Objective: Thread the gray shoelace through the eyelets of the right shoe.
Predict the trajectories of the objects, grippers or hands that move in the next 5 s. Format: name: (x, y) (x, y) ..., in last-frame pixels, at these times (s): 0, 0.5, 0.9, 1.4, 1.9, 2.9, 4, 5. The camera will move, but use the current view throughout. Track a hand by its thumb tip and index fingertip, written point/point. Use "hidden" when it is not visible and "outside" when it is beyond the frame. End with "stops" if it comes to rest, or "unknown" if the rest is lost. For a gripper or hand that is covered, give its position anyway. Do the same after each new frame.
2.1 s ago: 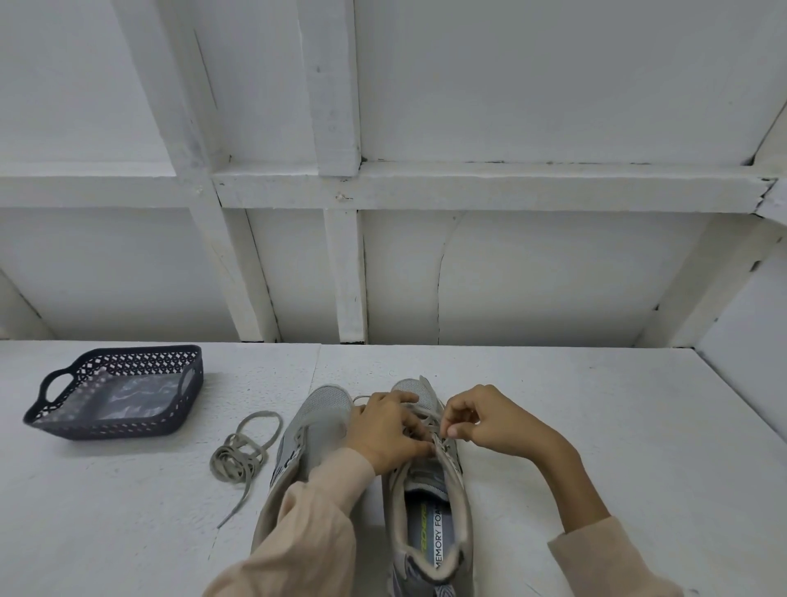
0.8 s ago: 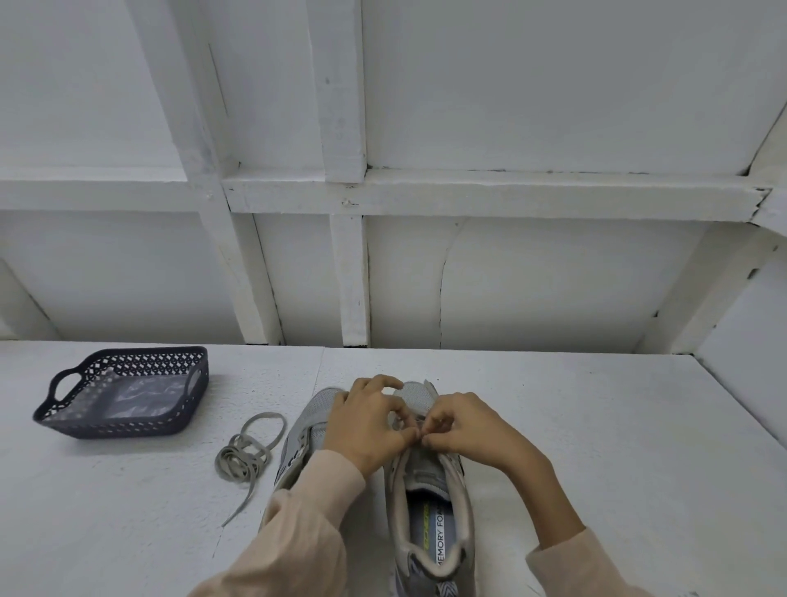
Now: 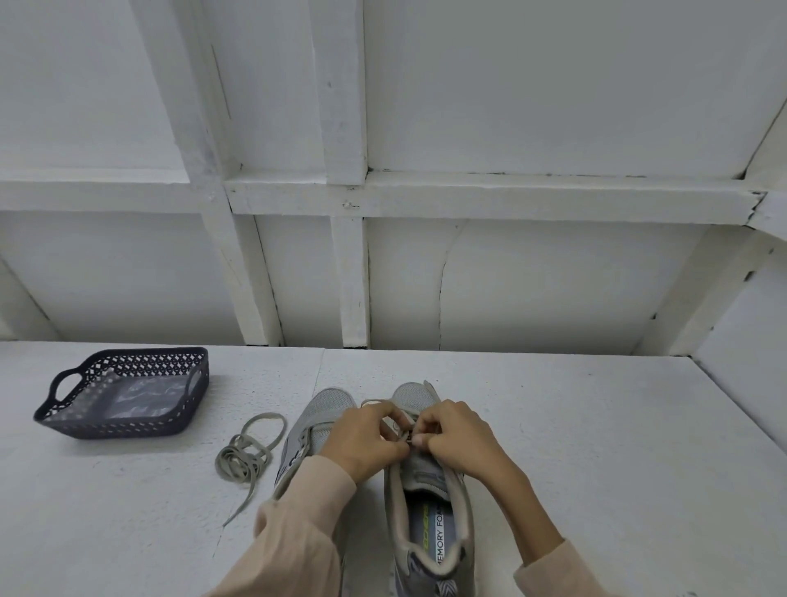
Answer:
gray shoelace: (408, 431) (418, 425) (416, 418) (420, 420) (417, 415) (419, 419) (422, 389) (437, 394)
left hand: (407, 443)/(411, 427) (419, 425)/(417, 425) (426, 428)/(426, 429) (436, 373)/(453, 392) (405, 368)/(450, 416) (417, 444)/(455, 404) (457, 442)/(453, 420) (454, 447)/(457, 422)
right hand: (415, 438)/(414, 443) (425, 428)/(419, 423) (423, 425)/(419, 418) (420, 423)/(420, 415) (416, 416)/(417, 410) (422, 418)/(418, 416) (418, 369)/(418, 369) (439, 347)/(452, 361)

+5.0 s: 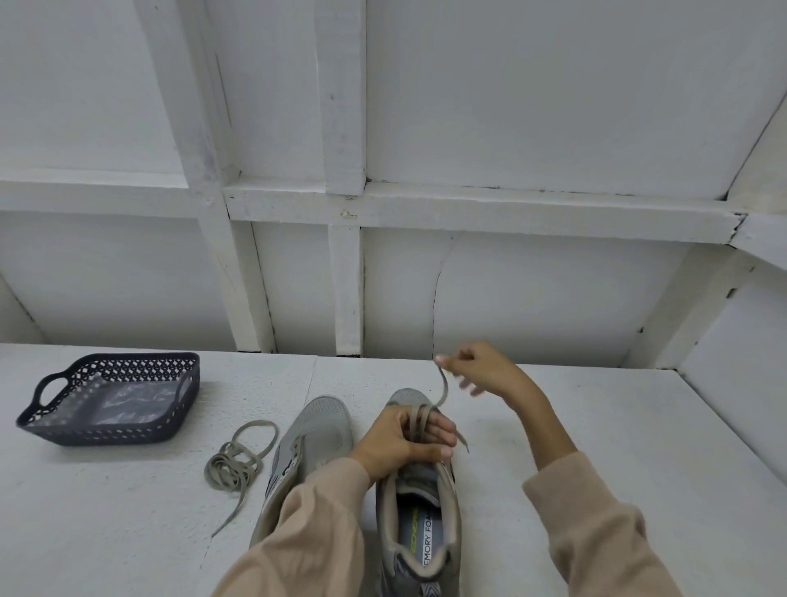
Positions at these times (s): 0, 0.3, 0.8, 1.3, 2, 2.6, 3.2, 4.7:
gray shoelace: (430, 404) (424, 418) (408, 401) (403, 393) (436, 368) (435, 295) (432, 337) (423, 413)
left hand: (447, 457)/(450, 432) (449, 456)/(450, 433) (447, 453)/(447, 427) (444, 455)/(446, 431) (445, 457)/(448, 430) (450, 454)/(448, 425) (439, 418)/(442, 404) (412, 445)/(433, 428)
right hand: (433, 356)/(446, 370) (424, 399)/(432, 437) (400, 411)/(397, 390) (401, 397)/(394, 375) (435, 343)/(439, 325) (435, 233)/(455, 213) (411, 274)/(409, 268) (412, 402)/(415, 410)

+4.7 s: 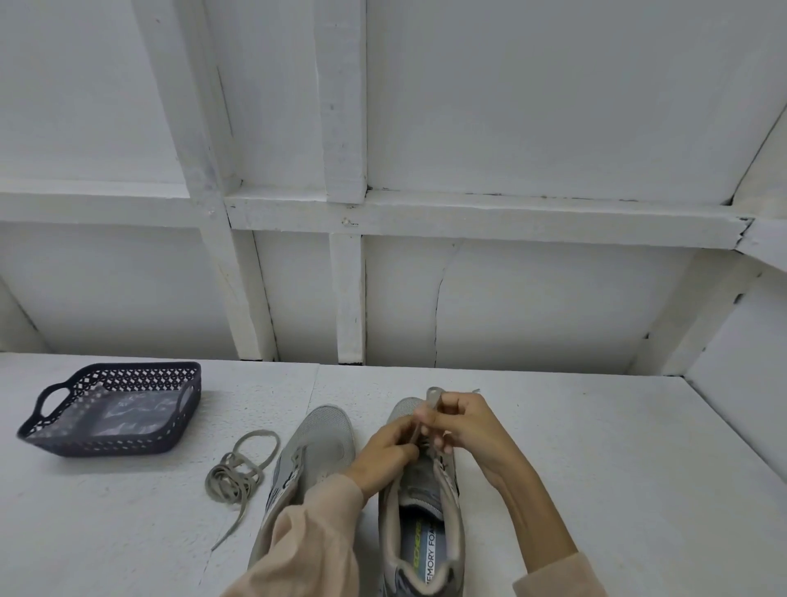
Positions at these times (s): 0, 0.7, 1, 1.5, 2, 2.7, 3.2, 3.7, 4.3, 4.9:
gray shoelace: (425, 423) (425, 406) (427, 421) (436, 398) (449, 403) (463, 411) (468, 429) (462, 438) (453, 424) (448, 436)
left hand: (414, 457)/(435, 439) (427, 416)/(432, 419) (401, 403)/(407, 390) (427, 421)/(421, 421) (412, 424)/(403, 432) (429, 458)/(431, 459) (453, 457)/(432, 474) (437, 455)/(418, 472) (453, 450)/(447, 450) (447, 431)/(444, 444)
right hand: (414, 413)/(417, 421) (431, 405)/(421, 392) (465, 371)/(468, 350) (475, 347)/(469, 343) (531, 364)/(532, 393) (474, 374)/(458, 399) (483, 392)/(448, 412) (478, 424)/(473, 444) (471, 384)/(475, 404) (442, 429)/(436, 418)

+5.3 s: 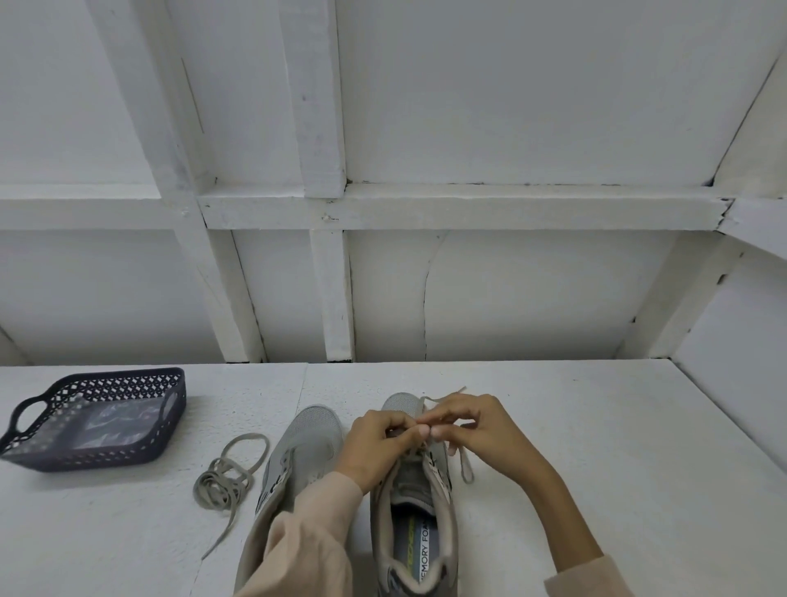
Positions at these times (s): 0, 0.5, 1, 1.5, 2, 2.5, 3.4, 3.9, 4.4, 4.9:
gray shoelace: (434, 434) (429, 439) (428, 441) (426, 440) (404, 439) (408, 433) (417, 422) (404, 425) (399, 436) (399, 436)
left hand: (429, 427)/(426, 440) (421, 460)/(421, 458) (431, 469)/(425, 462) (431, 465)/(418, 458) (382, 422)/(372, 429) (401, 415)/(389, 419) (408, 403)/(404, 386) (394, 419)/(389, 402) (390, 448)/(382, 423) (381, 453)/(385, 440)
right hand: (428, 431)/(418, 419) (441, 448)/(436, 453) (440, 451)/(436, 458) (418, 454)/(426, 458) (422, 458)/(419, 452) (407, 421)/(406, 416) (409, 335)/(399, 352) (378, 347)/(366, 372) (397, 475)/(397, 470) (384, 469)/(390, 462)

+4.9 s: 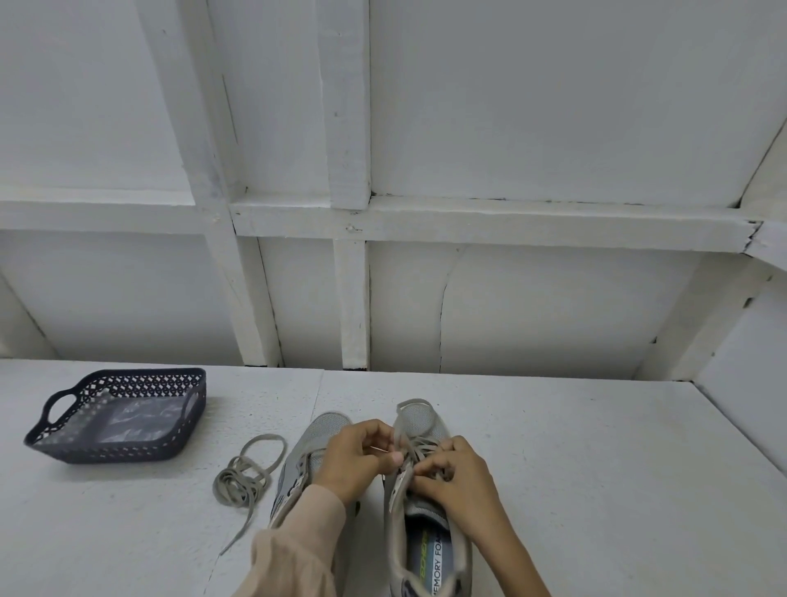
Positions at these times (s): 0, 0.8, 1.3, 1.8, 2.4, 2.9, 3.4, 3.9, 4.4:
gray shoelace: (414, 447) (416, 449) (423, 439) (422, 446) (429, 437) (431, 430) (440, 346) (433, 428) (427, 432)
left hand: (396, 462)/(401, 450) (417, 472)/(399, 427) (422, 436)/(426, 431) (405, 422)/(417, 422) (429, 439)/(437, 436) (452, 467)/(451, 448) (449, 468)/(450, 454) (450, 446)/(451, 454) (452, 476)/(450, 451)
right hand: (399, 479)/(405, 472) (424, 474)/(431, 478) (421, 386)/(422, 389) (427, 449)/(438, 457) (422, 416)/(420, 413) (423, 401)/(425, 404) (458, 230)/(455, 234) (442, 386)/(453, 417) (414, 416)/(425, 421)

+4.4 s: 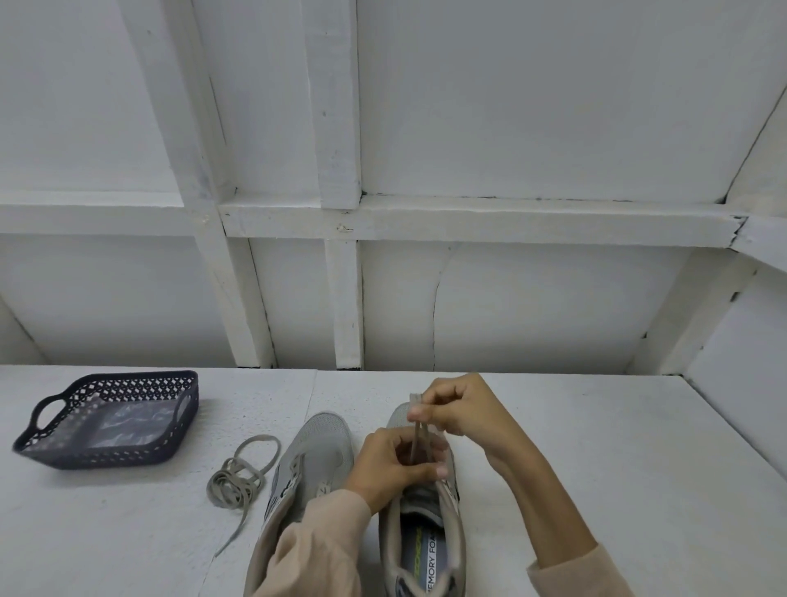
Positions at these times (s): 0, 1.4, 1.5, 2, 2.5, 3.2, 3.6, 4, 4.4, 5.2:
gray shoelace: (419, 431) (425, 381) (424, 383) (425, 407) (434, 375) (456, 464) (447, 474) (443, 473) (433, 467) (422, 456)
left hand: (445, 473)/(443, 449) (425, 385)/(434, 383) (424, 387)/(429, 387) (391, 321)/(400, 315) (436, 377)/(443, 389) (433, 473)/(431, 471) (438, 484)/(430, 472) (441, 487)/(437, 472) (441, 485)/(434, 475) (418, 465)/(408, 460)
right hand: (406, 414)/(417, 419) (432, 360)/(427, 342) (441, 360)/(432, 334) (476, 293)/(466, 286) (512, 266)/(499, 259) (461, 470)/(450, 467) (461, 487)/(447, 484) (450, 478)/(447, 479) (455, 469)/(449, 476) (432, 488)/(437, 458)

